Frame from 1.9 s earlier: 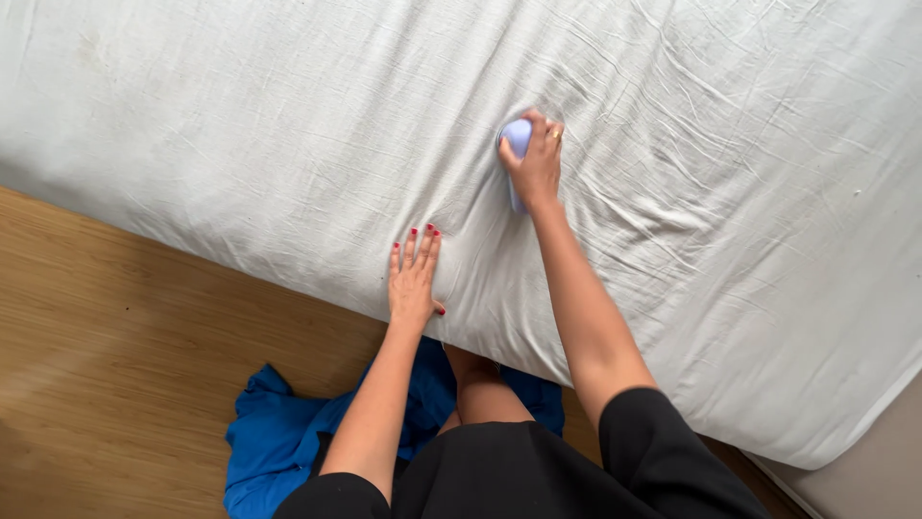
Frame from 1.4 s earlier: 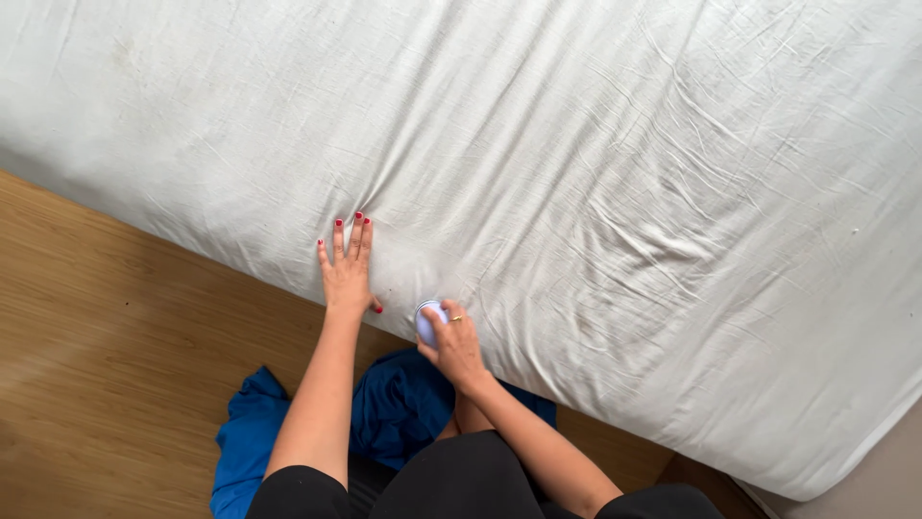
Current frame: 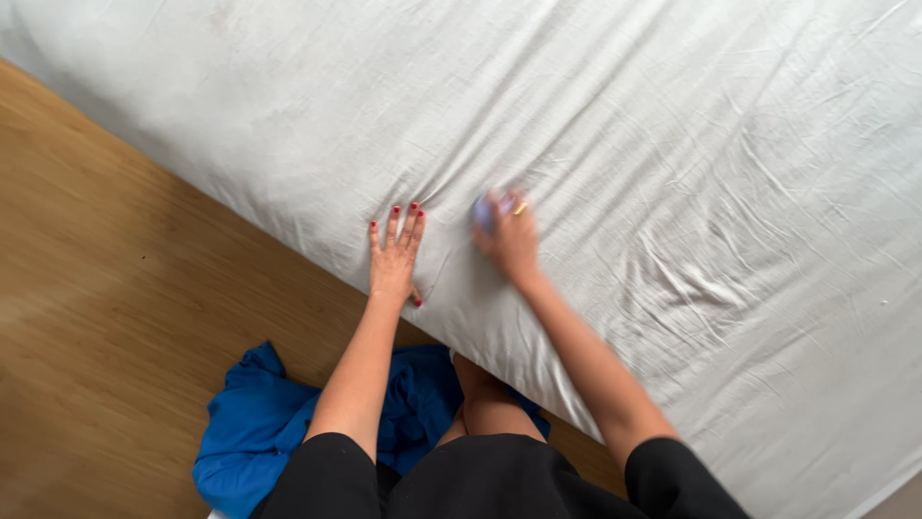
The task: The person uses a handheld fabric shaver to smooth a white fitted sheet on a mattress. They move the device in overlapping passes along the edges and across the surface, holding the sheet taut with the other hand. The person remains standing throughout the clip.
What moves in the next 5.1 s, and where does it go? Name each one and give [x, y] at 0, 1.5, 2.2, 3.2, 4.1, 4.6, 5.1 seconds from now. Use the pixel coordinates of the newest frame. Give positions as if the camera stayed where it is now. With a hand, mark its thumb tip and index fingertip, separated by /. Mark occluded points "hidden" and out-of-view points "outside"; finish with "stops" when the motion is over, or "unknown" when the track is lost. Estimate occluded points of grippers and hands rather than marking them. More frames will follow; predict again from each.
lavender handheld fabric shaver: [491, 219] [453, 157] [472, 199] [428, 128] [360, 130] [354, 108] [314, 167]
left hand: [412, 302]/[422, 215] [350, 254]/[345, 164] [349, 254]/[345, 165] [332, 256]/[338, 161] [276, 213]/[288, 123] [281, 213]/[287, 111] [276, 183]/[290, 107]
right hand: [479, 225]/[489, 195] [439, 160]/[455, 132] [501, 169]/[458, 161] [413, 132]/[433, 101] [349, 134]/[363, 102] [340, 111]/[360, 82] [298, 174]/[315, 138]

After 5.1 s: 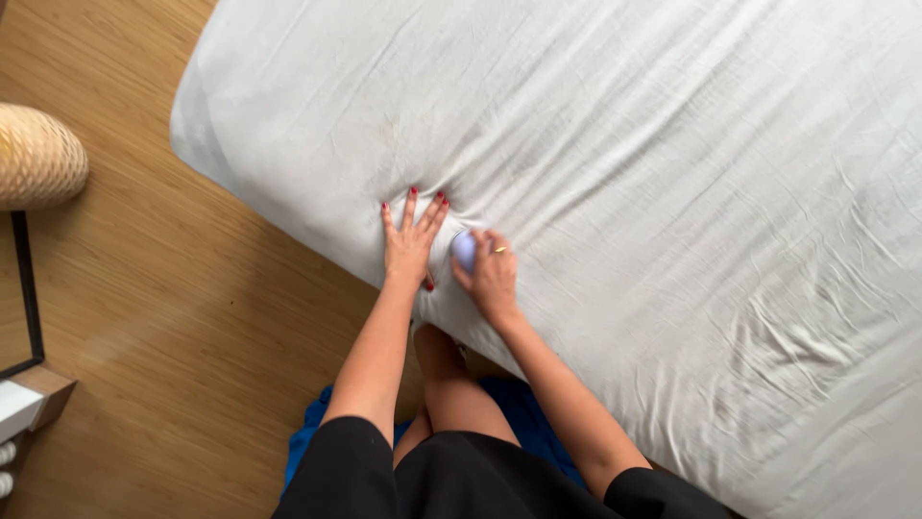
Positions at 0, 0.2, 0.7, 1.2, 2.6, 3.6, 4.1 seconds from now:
lavender handheld fabric shaver: [470, 257] [514, 175] [457, 222] [437, 200] [449, 92] [410, 53] [292, 189]
left hand: [427, 268]/[450, 204] [425, 290]/[445, 204] [420, 284]/[426, 211] [381, 268]/[373, 186] [309, 230]/[291, 134] [285, 220]/[266, 116] [272, 207]/[243, 102]
right hand: [453, 262]/[472, 231] [499, 174]/[524, 151] [440, 222]/[467, 198] [424, 205]/[443, 175] [431, 90]/[459, 63] [393, 52]/[419, 20] [282, 204]/[279, 162]

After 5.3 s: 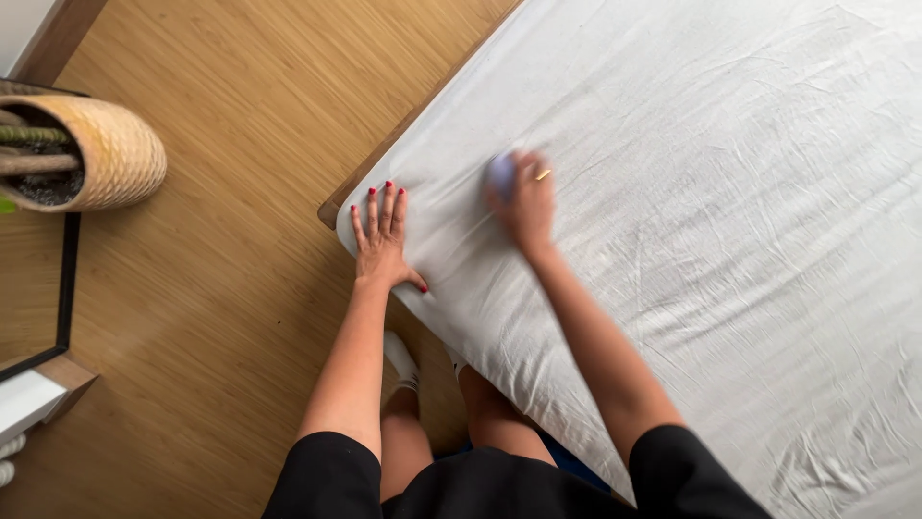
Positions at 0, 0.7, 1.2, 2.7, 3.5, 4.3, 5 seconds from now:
lavender handheld fabric shaver: [506, 180] [385, 228] [467, 72] outside outside outside outside
left hand: [421, 291]/[401, 191] [377, 252]/[365, 168] [344, 219]/[360, 159] [407, 48]/[464, 26] outside outside outside
right hand: [490, 189]/[516, 153] [367, 234]/[380, 199] [450, 74]/[479, 41] outside outside outside outside/[708, 6]

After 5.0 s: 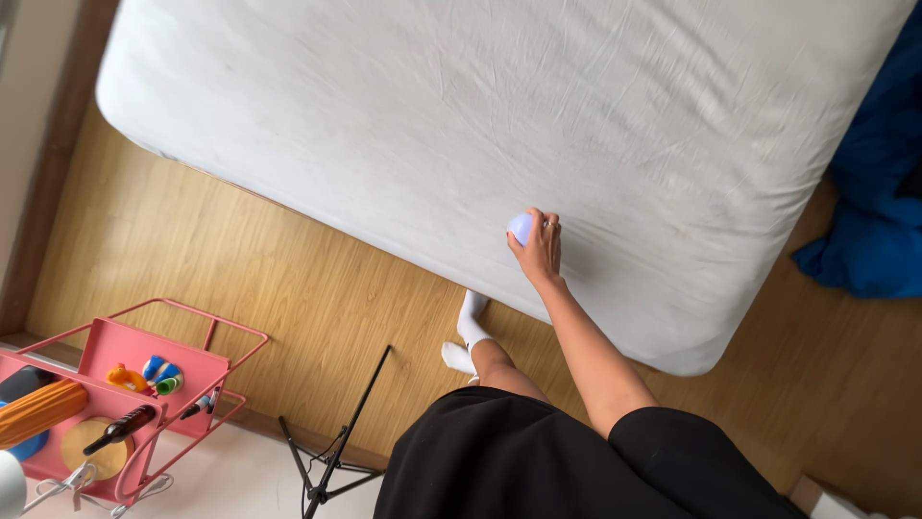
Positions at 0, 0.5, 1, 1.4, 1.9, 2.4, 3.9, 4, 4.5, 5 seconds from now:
lavender handheld fabric shaver: [526, 232] [509, 244] [540, 236] [577, 280] [537, 250] [571, 264] [564, 316] [566, 317] [550, 316] [629, 321]
left hand: [450, 352]/[450, 324] [323, 307]/[322, 285] [152, 509]/[131, 490] [338, 225]/[313, 192] [391, 240]/[379, 205] [394, 254]/[393, 224] [383, 252]/[398, 219] stops
right hand: [510, 237]/[530, 213] [494, 253]/[511, 221] [524, 245]/[544, 210] [564, 275]/[591, 253] [525, 244]/[554, 234] [561, 260]/[588, 250] [553, 312]/[580, 306] [557, 308]/[584, 306] [548, 302]/[575, 302] [633, 304]/[659, 315]

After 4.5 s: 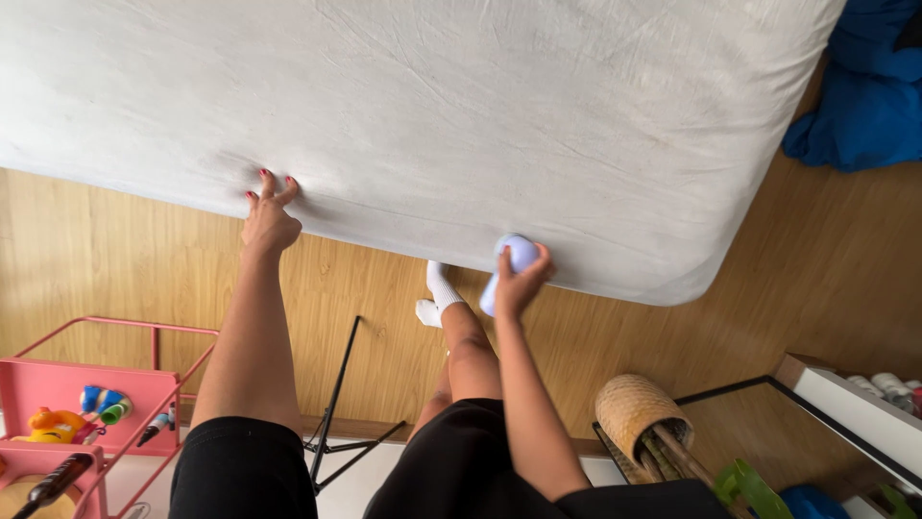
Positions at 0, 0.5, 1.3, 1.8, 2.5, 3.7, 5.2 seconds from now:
lavender handheld fabric shaver: [510, 267] [603, 255] [551, 208] [443, 186] [396, 132] [354, 183] outside
left hand: [284, 225]/[296, 183] [284, 226]/[296, 183] [278, 224]/[291, 183] [291, 226]/[295, 178] [281, 224]/[295, 181] [291, 234]/[292, 177] [86, 246]/[83, 229]
right hand: [505, 251]/[537, 245] [607, 234]/[638, 242] [538, 200]/[575, 195] [428, 187]/[453, 160] [381, 132]/[406, 107] [345, 193]/[346, 160] outside

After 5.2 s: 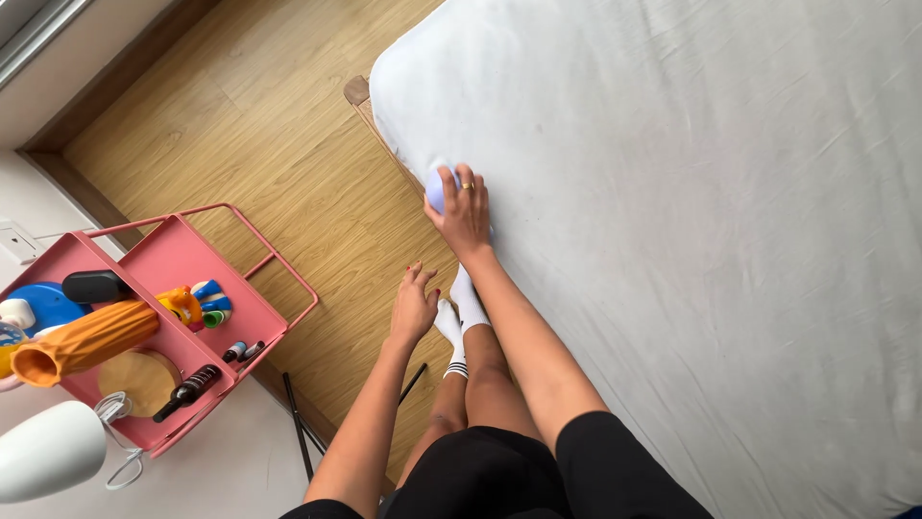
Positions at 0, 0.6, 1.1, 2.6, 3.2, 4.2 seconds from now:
lavender handheld fabric shaver: [444, 193] [474, 121] [459, 71] [473, 81] [579, 198] [675, 307]
left hand: [436, 293]/[435, 273] [435, 227]/[422, 194] [458, 172]/[407, 100] [438, 152]/[413, 99] [438, 152]/[419, 98] [455, 149]/[435, 100]
right hand: [428, 195]/[442, 171] [459, 120]/[484, 92] [447, 69]/[464, 37] [457, 83]/[482, 50] [580, 179]/[609, 174] [668, 295]/[704, 295]

